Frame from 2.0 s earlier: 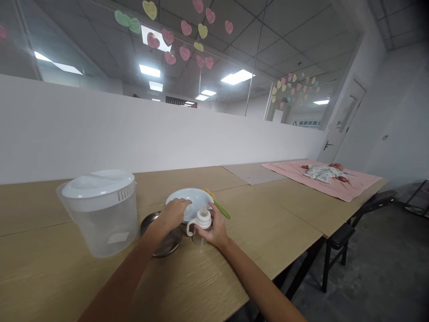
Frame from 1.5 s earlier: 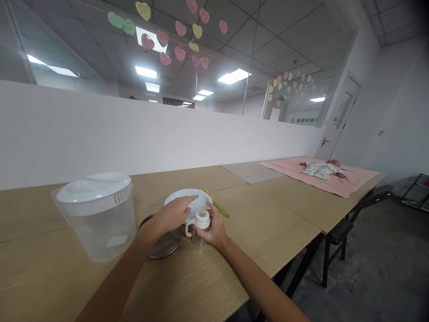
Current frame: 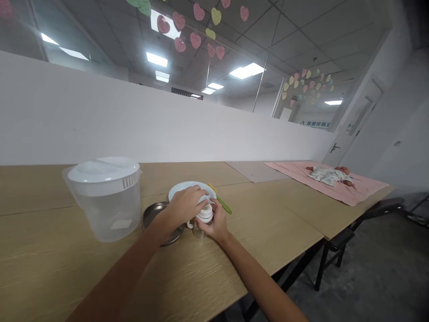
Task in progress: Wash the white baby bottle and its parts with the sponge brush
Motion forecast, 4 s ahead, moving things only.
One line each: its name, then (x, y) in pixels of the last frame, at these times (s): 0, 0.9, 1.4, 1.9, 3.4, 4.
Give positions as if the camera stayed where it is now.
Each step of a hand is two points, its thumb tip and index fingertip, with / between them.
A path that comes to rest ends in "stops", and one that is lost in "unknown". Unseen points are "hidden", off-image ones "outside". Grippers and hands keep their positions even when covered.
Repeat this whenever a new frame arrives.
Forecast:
white bottle collar ring: (206, 211) (205, 197) (194, 179) (187, 179) (200, 186) (209, 189)
clear silicone nipple: (206, 206) (205, 194) (194, 177) (187, 176) (198, 184) hidden
weighted bottle straw: hidden (203, 224) (203, 222) (210, 192) hidden hidden
left hand: (209, 201)/(209, 200) (202, 184)/(193, 196) (190, 174)/(192, 173) (182, 172)/(186, 169) (195, 182)/(200, 181) (205, 192)/(207, 190)
right hand: (196, 220)/(209, 200) (195, 222)/(209, 196) (204, 213)/(202, 203) (214, 179)/(213, 175) (209, 184)/(202, 183) (208, 193)/(207, 183)

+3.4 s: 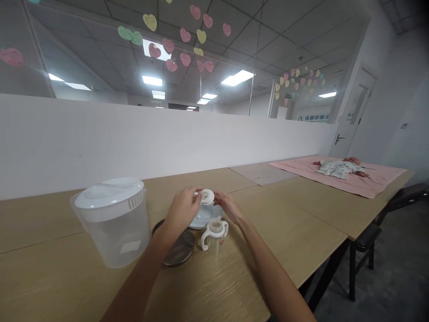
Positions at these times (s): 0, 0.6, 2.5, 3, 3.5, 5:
white bottle collar ring: (207, 197) (217, 198) (212, 210) stops
clear pitcher with white lid: (115, 222) (115, 222) hidden hidden (142, 201) (161, 188)
left hand: (201, 194)/(206, 191) (213, 202)/(215, 200) unknown
right hand: (216, 193)/(208, 192) (216, 203)/(214, 192) (215, 205)/(213, 206) (215, 205)/(214, 204) (215, 205)/(214, 205) (221, 202)/(218, 204)

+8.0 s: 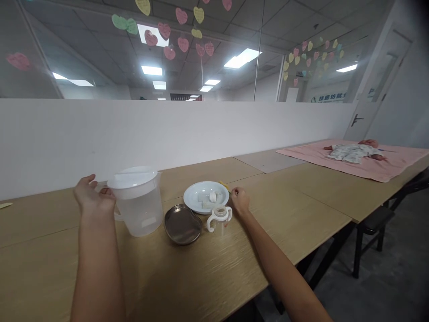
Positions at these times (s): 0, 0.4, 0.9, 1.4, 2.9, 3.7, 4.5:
weighted bottle straw: (206, 204) (206, 204) hidden hidden hidden (201, 179) (200, 173)
left hand: (96, 174)/(95, 178) (107, 176)/(98, 183) (216, 196)/(215, 202) (218, 205)/(215, 209) unknown
right hand: (235, 191)/(233, 192) (233, 198)/(233, 201) (234, 199)/(234, 199) (231, 199)/(230, 199) (232, 199)/(230, 200) (237, 192)/(233, 185) (231, 194)/(225, 186)

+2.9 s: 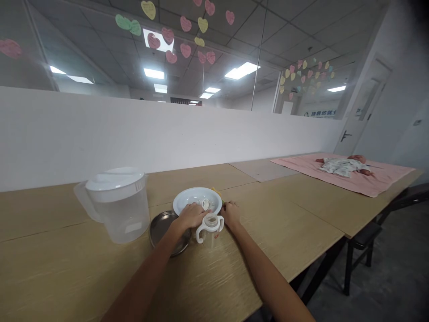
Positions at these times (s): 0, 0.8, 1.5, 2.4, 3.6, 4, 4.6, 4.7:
weighted bottle straw: hidden (194, 184) (192, 178) (174, 193) hidden hidden hidden hidden
yellow sponge brush with green handle: (220, 197) (224, 187) (215, 191) stops
right hand: (225, 208)/(224, 208) (231, 201)/(227, 193) (225, 203)/(218, 193) (234, 203)/(224, 193) stops

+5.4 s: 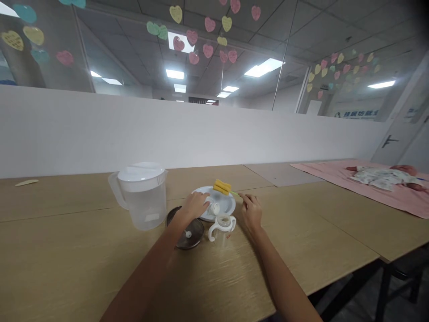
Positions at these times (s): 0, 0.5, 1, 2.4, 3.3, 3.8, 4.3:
clear dome bottle cap: hidden (210, 204) (209, 205) (213, 198) (182, 191) (175, 213) hidden
yellow sponge brush with green handle: (232, 191) (229, 193) (228, 194) (224, 199) (229, 185) (228, 187) (230, 191)
left hand: (210, 202)/(211, 196) (211, 205)/(212, 204) (213, 207)/(211, 204) (214, 186)/(216, 191) (182, 196)/(188, 184) (177, 216)/(182, 208) (198, 202)/(199, 199)
right hand: (246, 202)/(238, 194) (245, 203)/(236, 194) (244, 203)/(235, 196) (236, 204)/(230, 195) (241, 201)/(237, 191) (241, 200)/(236, 191) (245, 199)/(240, 194)

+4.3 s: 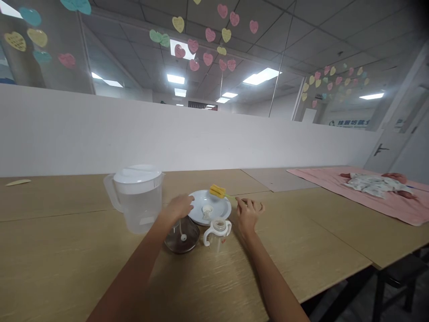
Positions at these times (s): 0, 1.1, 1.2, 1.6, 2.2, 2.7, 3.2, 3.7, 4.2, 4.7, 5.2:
white bottle collar ring: (207, 211) (207, 211) (207, 211) (207, 211) (207, 211) (207, 211) (207, 211) (207, 211) (206, 218) (207, 219) (200, 200)
clear silicone nipple: hidden hidden hidden (208, 210) (199, 188) (203, 187) (174, 223) (174, 235) stops
yellow sponge brush with green handle: (227, 196) (225, 197) (225, 197) (224, 196) (223, 196) (219, 199) (228, 193) (227, 201) (218, 212) (220, 212) (227, 198)
right hand: (241, 204)/(236, 198) (239, 203)/(234, 199) (239, 202)/(234, 199) (238, 203)/(233, 200) (237, 203)/(233, 201) (235, 207)/(231, 203) (242, 204)/(238, 200) (240, 205)/(234, 203) (234, 210)/(228, 211) (236, 210)/(231, 211) (242, 206)/(236, 204)

